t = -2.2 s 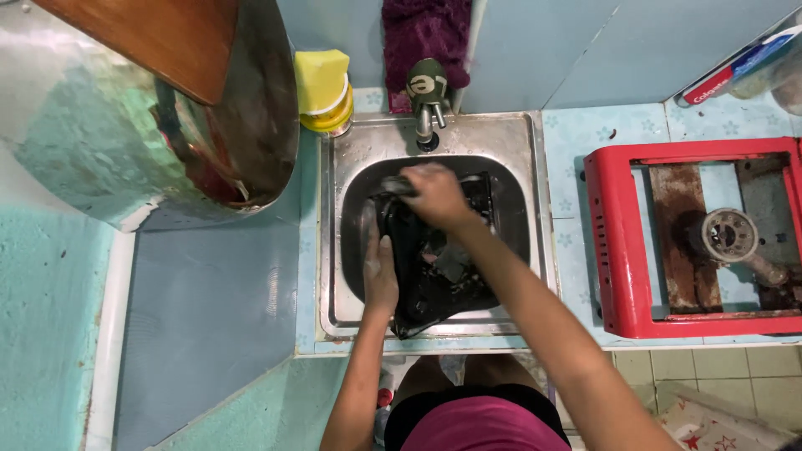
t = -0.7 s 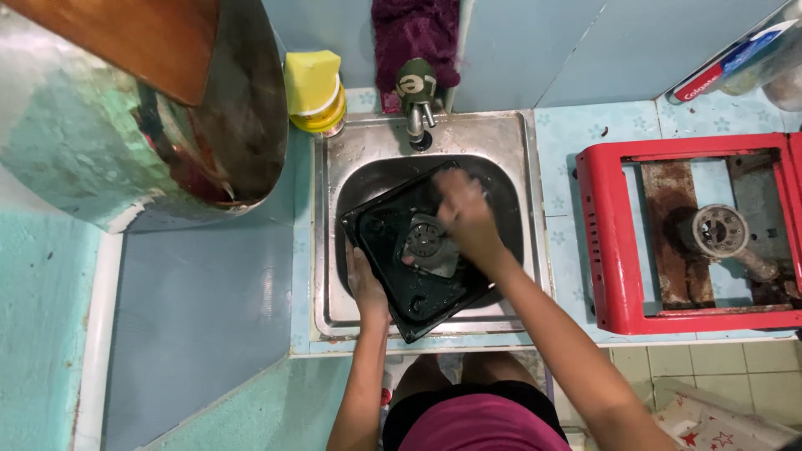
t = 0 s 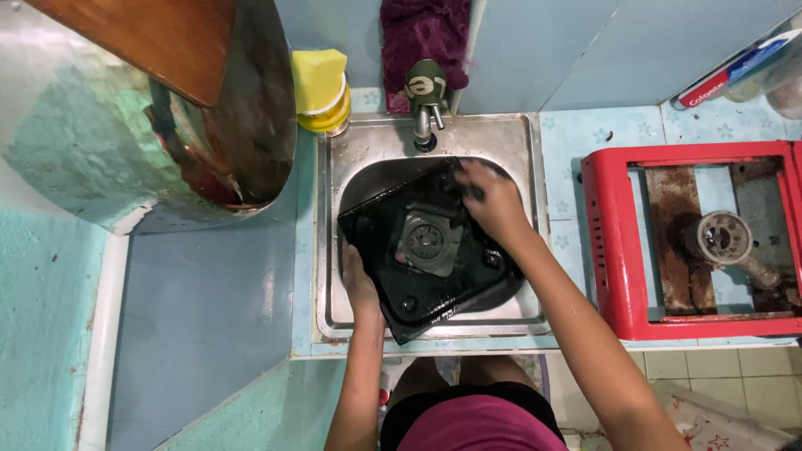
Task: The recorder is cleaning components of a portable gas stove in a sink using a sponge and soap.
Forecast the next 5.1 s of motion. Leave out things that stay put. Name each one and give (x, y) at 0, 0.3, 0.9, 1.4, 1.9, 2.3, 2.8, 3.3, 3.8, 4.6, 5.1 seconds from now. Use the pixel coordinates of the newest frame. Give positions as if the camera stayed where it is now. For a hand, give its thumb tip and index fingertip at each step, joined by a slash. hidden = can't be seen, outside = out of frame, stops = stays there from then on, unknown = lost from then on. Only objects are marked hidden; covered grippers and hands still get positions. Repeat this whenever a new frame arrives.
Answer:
black square stove drip tray: (426, 246) (426, 230) (422, 216) (401, 226) (431, 217) (448, 261) (427, 241) stops
dark green scrubbing cloth: (469, 188) (475, 248) (429, 261) (502, 225) (536, 215) (484, 201) (423, 211) (423, 211) (423, 211) hidden hidden
left hand: (350, 247)/(353, 227) (349, 237)/(352, 221) (346, 236)/(344, 214) (329, 226)/(320, 202) (432, 198)/(435, 167) (485, 285)/(512, 258) (439, 254)/(443, 225) (417, 159)/(433, 163) (426, 135)/(446, 143) (415, 140)/(386, 124) (442, 152)/(413, 122)
right hand: (470, 199)/(460, 175) (465, 262)/(473, 230) (432, 290)/(419, 255) (511, 221)/(509, 203) (559, 191)/(547, 190) (474, 178)/(469, 170) (432, 180)/(433, 169) (455, 130)/(436, 75) (435, 144)/(426, 156) (426, 149)/(407, 146) (421, 126)/(395, 126)

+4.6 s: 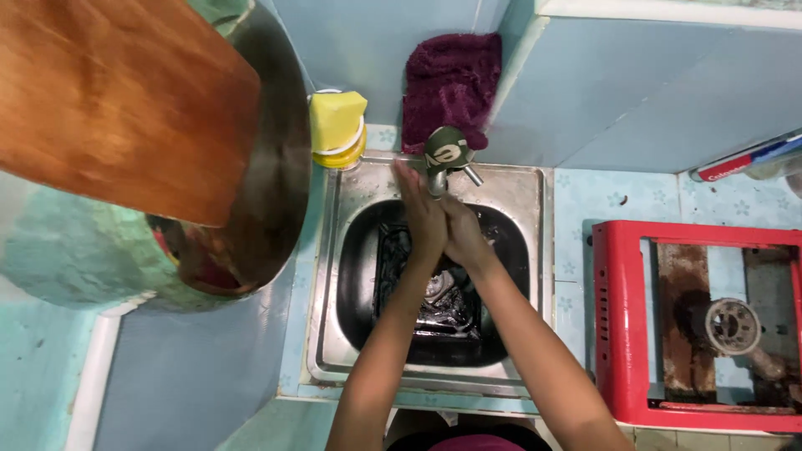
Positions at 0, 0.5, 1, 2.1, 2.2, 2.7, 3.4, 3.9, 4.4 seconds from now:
dark green scrubbing cloth: hidden hidden hidden (436, 237) (431, 220) (429, 198) (434, 205) (428, 206) (536, 185)
left hand: (438, 184)/(409, 162) (464, 202)/(438, 167) (410, 179)/(426, 174) (438, 257)/(429, 223) (438, 236)/(426, 208) (410, 182)/(420, 175) (431, 179)/(443, 180) (418, 183)/(430, 177) (457, 198)/(461, 194)
right hand: (446, 189)/(427, 183) (445, 170)/(419, 167) (424, 178)/(422, 195) (447, 223)/(447, 214) (448, 206)/(444, 200) (441, 181)/(436, 177) (449, 180)/(435, 185) (434, 191)/(426, 183) (518, 198)/(548, 171)

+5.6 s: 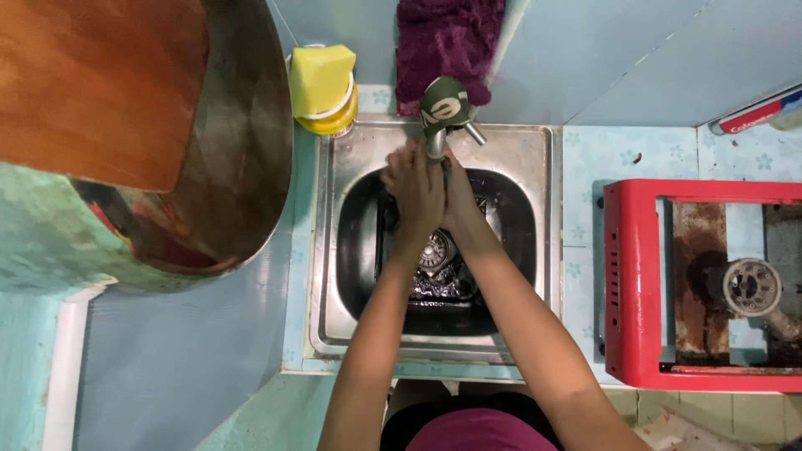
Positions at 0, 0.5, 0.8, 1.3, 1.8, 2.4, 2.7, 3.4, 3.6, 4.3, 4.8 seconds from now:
black square stove drip tray: (432, 253) (432, 253) (432, 253) (432, 253) (445, 243) (469, 217) (457, 211) (471, 208) (471, 205) (437, 220) (403, 203)
left hand: (436, 157)/(421, 135) (401, 135)/(418, 138) (411, 152)/(429, 153) (388, 208)/(377, 211) (391, 206)/(389, 209) (412, 155)/(408, 168) (399, 151)/(405, 166) (419, 198)/(407, 192) (410, 195)/(399, 192) (369, 180)/(380, 171) (337, 226)/(346, 210)
right hand: (445, 145)/(413, 147) (412, 138)/(409, 150) (418, 158)/(419, 165) (489, 196)/(500, 180) (487, 239)/(512, 225) (519, 230)/(535, 204) (537, 206)/(525, 192) (533, 212)/(533, 200) (531, 208)/(531, 196) (505, 185)/(500, 169) (519, 207)/(496, 195)

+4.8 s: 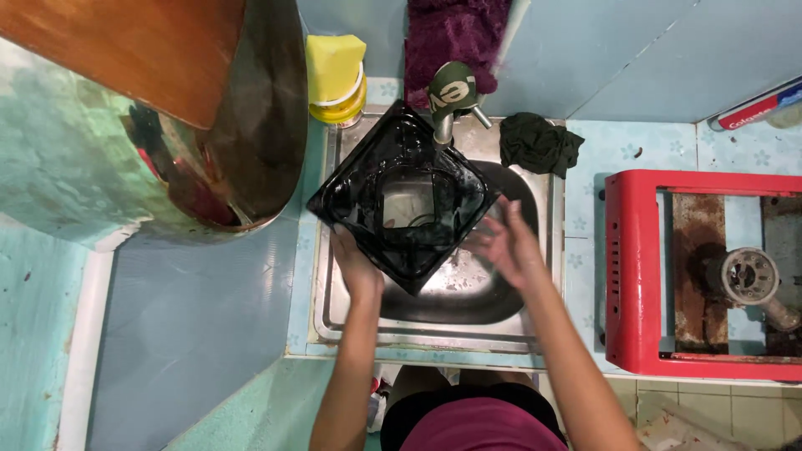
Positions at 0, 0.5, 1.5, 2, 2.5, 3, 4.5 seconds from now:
black square stove drip tray: (405, 198) (420, 222) (393, 194) (388, 194) (399, 200) (390, 195) (448, 225)
left hand: (340, 223)/(349, 208) (296, 264)/(335, 234) (363, 259)/(342, 239) (373, 264)/(358, 253) (403, 264)/(382, 254) (390, 264)/(376, 253) (351, 205)/(372, 179)
right hand: (517, 203)/(495, 193) (486, 203)/(488, 185) (440, 155)/(432, 125) (420, 158)/(433, 150) (421, 150)/(420, 116) (418, 139)/(421, 100) (504, 264)/(520, 234)

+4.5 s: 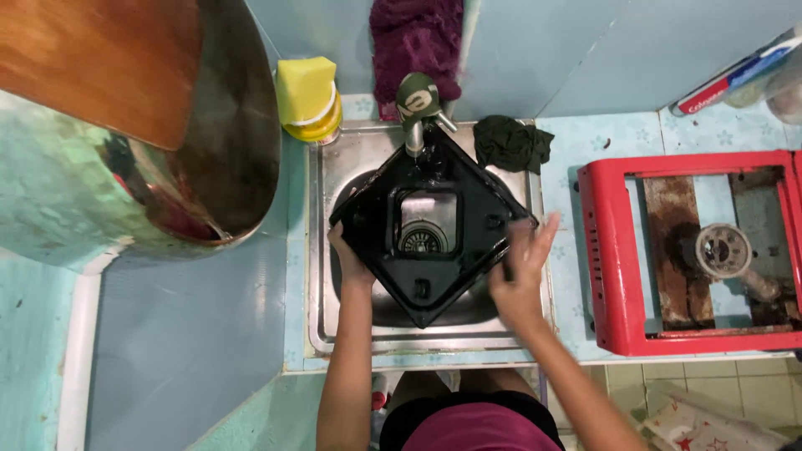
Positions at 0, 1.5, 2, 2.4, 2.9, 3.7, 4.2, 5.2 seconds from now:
black square stove drip tray: (427, 224) (413, 212) (368, 223) (395, 198) (463, 206) (438, 253) (431, 224) (417, 207)
left hand: (340, 216)/(358, 190) (307, 217)/(347, 195) (294, 303)/(317, 254) (336, 269)/(360, 236) (374, 219)/(417, 201) (369, 204)/(398, 210) (358, 198)/(372, 191) (382, 224)/(333, 174)
right hand: (490, 259)/(500, 228) (491, 211)/(468, 200) (432, 155)/(413, 169) (466, 127)/(457, 151) (544, 180)/(530, 207) (522, 309)/(491, 297) (487, 210)/(498, 182) (463, 181)/(477, 161)

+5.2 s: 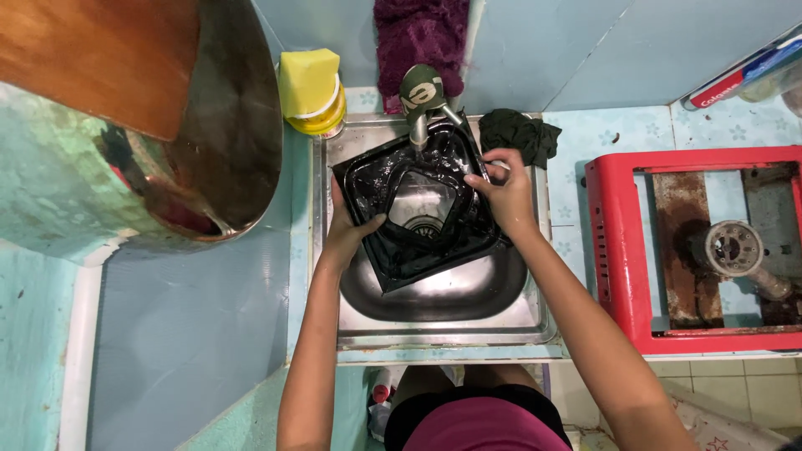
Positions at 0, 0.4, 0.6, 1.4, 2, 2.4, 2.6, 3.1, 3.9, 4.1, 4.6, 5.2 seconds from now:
black square stove drip tray: (421, 204) (421, 203) (421, 204) (468, 240) (433, 227) (423, 230) (414, 229) (394, 225) (369, 185) (369, 188) (424, 213) (443, 229)
left hand: (385, 221)/(337, 169) (384, 212)/(339, 162) (385, 213)/(342, 166) (425, 239)/(413, 216) (406, 233)/(402, 221) (393, 260)/(360, 242) (387, 261)/(356, 244) (379, 263)/(341, 254) (376, 232)/(336, 243) (375, 236)/(334, 246) (393, 235)/(357, 221) (434, 234)/(429, 220)
right hand: (468, 179)/(483, 158) (469, 184)/(474, 167) (469, 188)/(489, 146) (501, 250)/(510, 221) (508, 257)/(504, 221) (476, 220)/(460, 178) (467, 218)/(445, 190) (424, 192)/(414, 164) (387, 140)/(372, 109) (389, 144)/(373, 112) (455, 190)/(454, 163) (497, 261)/(501, 228)

